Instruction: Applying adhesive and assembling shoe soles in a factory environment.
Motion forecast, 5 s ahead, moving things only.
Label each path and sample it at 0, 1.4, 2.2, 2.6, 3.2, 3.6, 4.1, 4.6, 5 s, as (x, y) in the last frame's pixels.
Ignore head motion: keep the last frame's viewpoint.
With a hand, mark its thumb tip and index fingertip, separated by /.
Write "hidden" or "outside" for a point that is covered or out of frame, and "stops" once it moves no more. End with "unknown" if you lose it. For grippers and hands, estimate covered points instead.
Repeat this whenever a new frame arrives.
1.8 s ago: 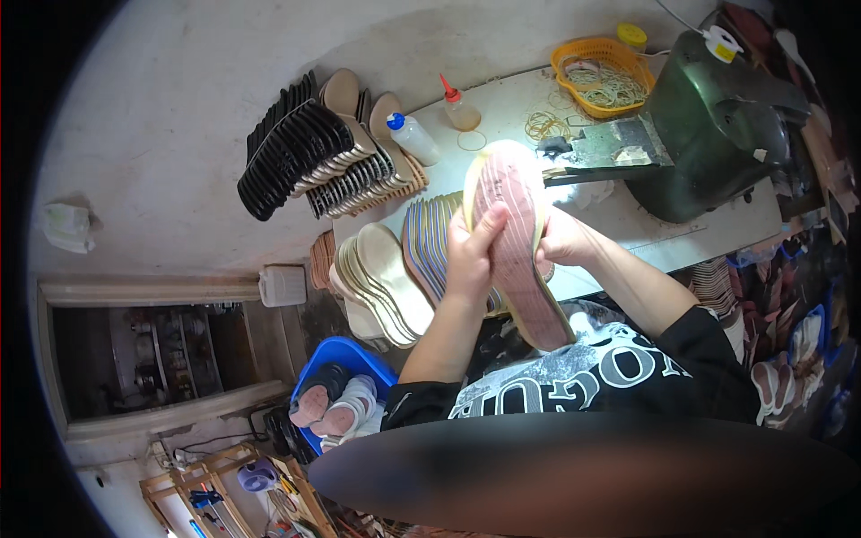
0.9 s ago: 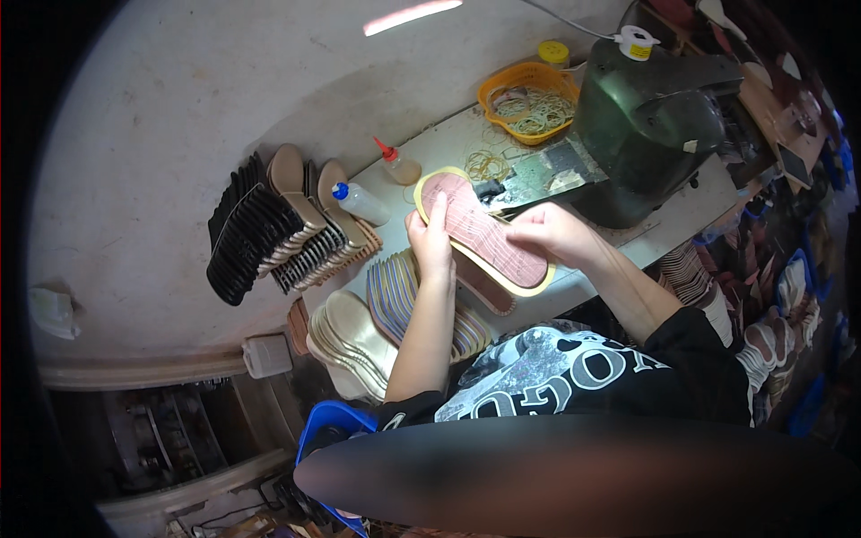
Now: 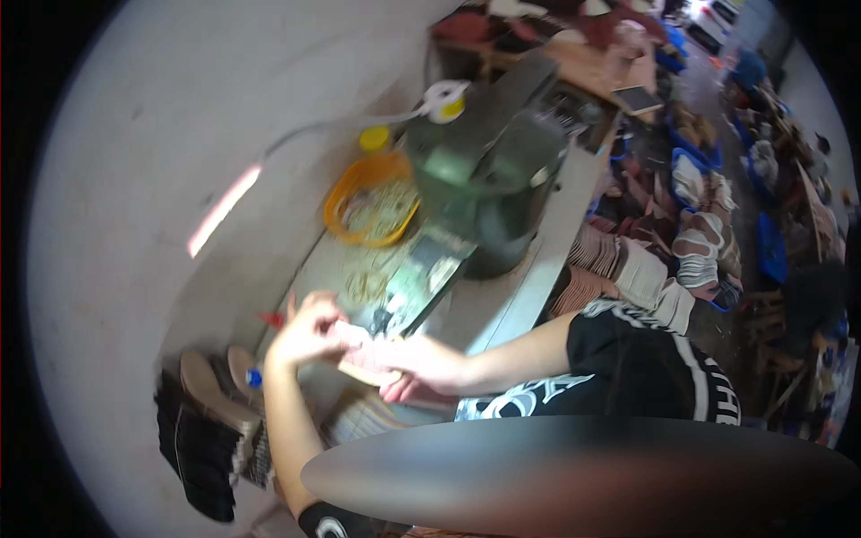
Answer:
pink insole with gold edging: (366, 356) (363, 387) (424, 363) (398, 352) (366, 337) (361, 342) (357, 366) (412, 380) (416, 357)
left hand: (353, 350)/(341, 330) (373, 358)/(366, 370) (378, 334)/(393, 357) (355, 315)/(357, 347) (372, 331)/(364, 326) (368, 330)/(358, 317) (363, 341)/(349, 347) (376, 333)/(386, 365) (388, 348)/(386, 376)
right hand: (378, 349)/(377, 372) (387, 332)/(386, 349) (429, 357)/(429, 359) (428, 367)/(421, 369) (401, 368)/(397, 371) (392, 345)/(385, 356) (385, 329)/(381, 344) (410, 380)/(398, 359) (417, 360)/(413, 365)

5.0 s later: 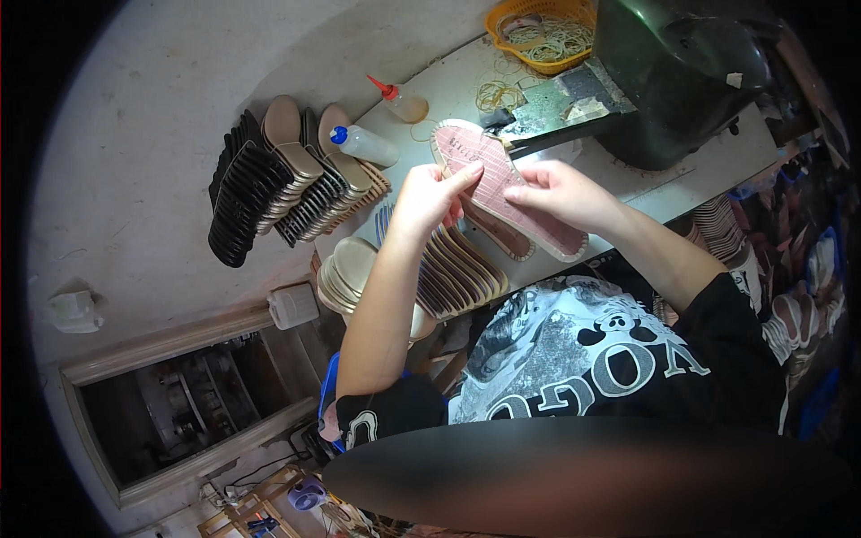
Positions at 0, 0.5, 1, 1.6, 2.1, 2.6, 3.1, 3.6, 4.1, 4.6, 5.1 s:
pink insole with gold edging: (506, 191) (485, 165) (444, 242) (444, 289) (420, 284) (422, 248) (422, 226) (440, 211) (443, 194) (434, 224) (454, 246)
left hand: (481, 166)/(464, 196) (450, 127)/(441, 156) (407, 211)/(423, 178) (421, 278)/(425, 228) (429, 267)/(411, 231) (479, 270)/(454, 213) (467, 228)/(430, 204) (473, 212)/(458, 186) (481, 207)/(471, 174) (460, 218)/(453, 185) (524, 260)/(541, 257)
right hand: (506, 192)/(498, 198) (524, 188)/(523, 208) (526, 234)/(486, 270) (532, 303)/(514, 271) (511, 327)/(502, 312) (510, 334)/(513, 316) (522, 289)/(514, 251) (520, 279)/(508, 249) (526, 289)/(512, 258) (521, 274)/(525, 245) (505, 223)/(500, 220)

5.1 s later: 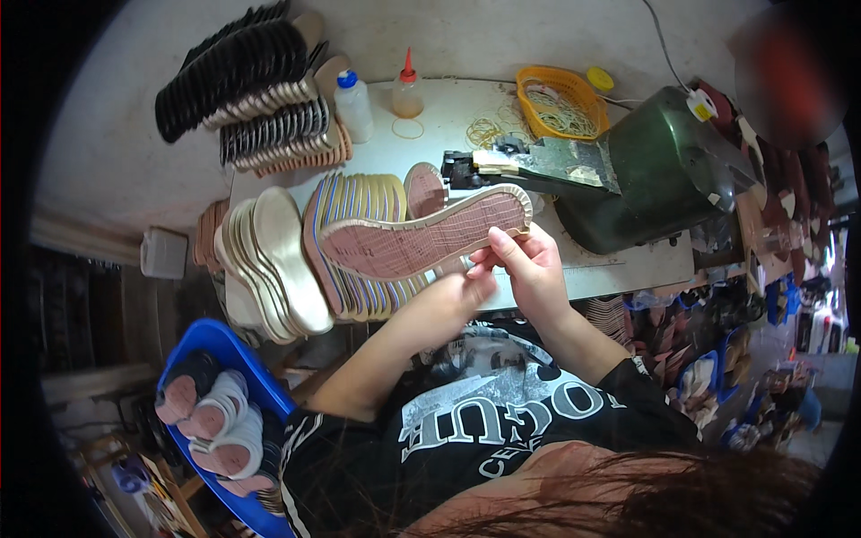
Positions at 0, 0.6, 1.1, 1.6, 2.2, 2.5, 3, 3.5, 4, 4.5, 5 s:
pink insole with gold edging: (428, 237) (430, 191) (480, 202) (455, 229) (488, 279) (473, 326) (466, 263) (378, 273) (354, 263) (352, 261) (361, 283)
white bottle with blue cap: (354, 106) (354, 106) (354, 106) (354, 106) (354, 106) (354, 106) (354, 106) (354, 106) (354, 106) (375, 104) (443, 125)
left hand: (492, 279)/(492, 286) (464, 169)/(440, 188) (489, 166)/(465, 199) (447, 204)/(463, 217) (473, 263)/(484, 270) (473, 292)/(479, 252) (468, 241)/(447, 186) (368, 236)/(341, 198) (340, 229)/(324, 206) (327, 230)/(320, 202) (277, 262)/(323, 200)
right hand: (498, 234)/(485, 232) (488, 181)/(464, 196) (508, 171)/(497, 203) (449, 244)/(451, 268) (513, 269)/(542, 204) (501, 290)/(494, 275) (484, 221)/(490, 214) (375, 205)/(384, 199) (364, 141)/(377, 137) (365, 115)/(397, 84) (466, 64)/(443, 70)

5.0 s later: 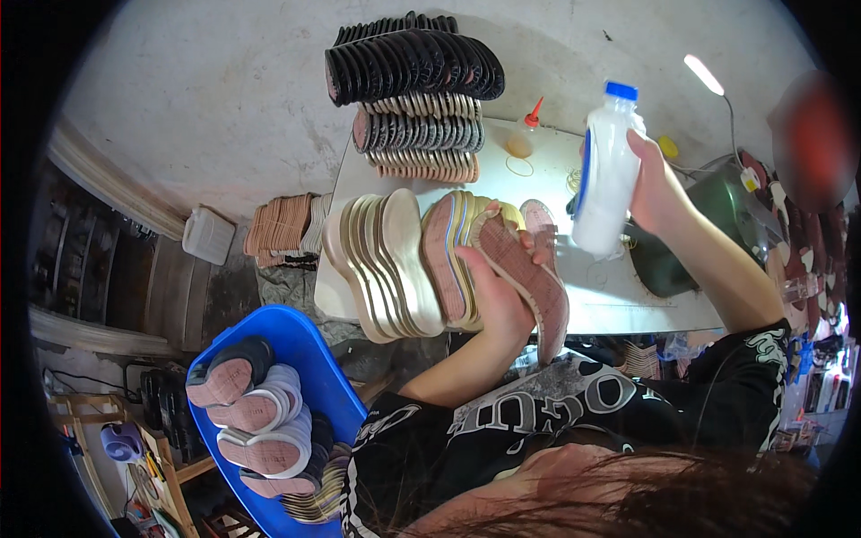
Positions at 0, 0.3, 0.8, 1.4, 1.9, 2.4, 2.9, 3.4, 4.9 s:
pink insole with gold edging: (527, 278) (544, 296) (549, 295) (548, 292) (524, 287) (496, 297) (487, 290) (517, 278) (578, 276)
white bottle with blue cap: (607, 172) (586, 251) (574, 247) (567, 238) (567, 169) (538, 132) (509, 128) (488, 132) (488, 132)
left hand: (450, 250)/(497, 207) (470, 265)/(516, 230) (485, 262)/(530, 245) (486, 258)/(529, 239) (436, 242)/(475, 231) (431, 227)/(480, 225) (451, 217)/(497, 220) (446, 226)/(478, 206) (534, 239)/(566, 226)
right hand: (619, 133)/(592, 130) (574, 273)/(557, 214) (570, 276)/(560, 218) (568, 269)/(561, 218) (551, 182)/(549, 141) (523, 135)/(530, 104) (488, 139)/(505, 131) (533, 240)/(507, 196) (590, 308)/(600, 268)

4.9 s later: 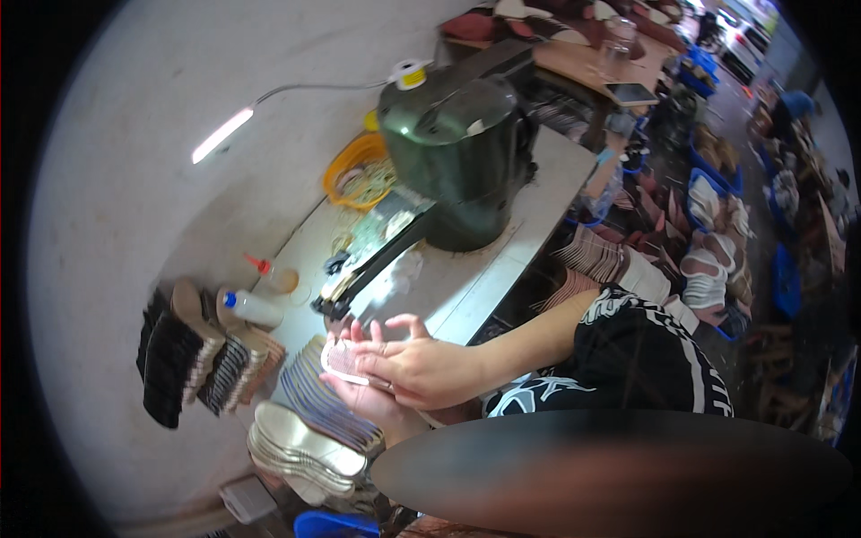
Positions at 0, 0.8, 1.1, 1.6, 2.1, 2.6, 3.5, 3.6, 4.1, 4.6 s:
pink insole with gold edging: (366, 370) (361, 370) (322, 382) (327, 390) (337, 399) (339, 400) (351, 408) (355, 408) (341, 395) (345, 385)
left hand: (317, 379)/(331, 334) (404, 404)/(337, 329) (430, 382)/(370, 323) (439, 391)/(371, 345) (441, 401)/(391, 370) (447, 410)/(391, 368) (452, 451)/(379, 411) (419, 477)/(355, 399) (292, 446)/(335, 355) (285, 417)/(348, 340)
right hand: (391, 390)/(353, 368) (402, 295)/(398, 312) (386, 312)/(393, 327) (389, 338)/(399, 346) (388, 359)/(399, 369) (395, 367)/(401, 370) (391, 380)/(395, 374) (386, 381)/(383, 370) (346, 366)/(340, 348) (350, 362)/(335, 344)

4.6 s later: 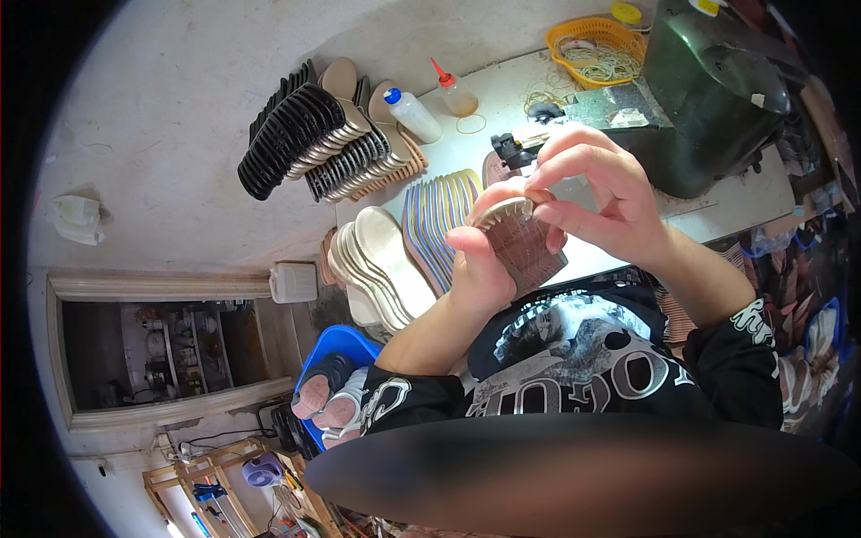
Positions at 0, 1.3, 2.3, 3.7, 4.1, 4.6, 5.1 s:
pink insole with gold edging: (521, 242) (519, 241) (505, 262) (526, 247) (550, 287) (540, 266) (541, 273)
left hand: (428, 240)/(546, 196) (520, 191)/(544, 195) (464, 302)/(525, 235) (495, 267)/(481, 262) (535, 321)/(538, 273) (551, 293)/(530, 268) (554, 295)/(547, 253)
right hand: (543, 222)/(540, 193) (543, 197)/(536, 184) (534, 252)/(519, 224) (572, 245)/(570, 219) (563, 292)/(563, 225) (587, 257)/(569, 228) (563, 278)/(557, 251)

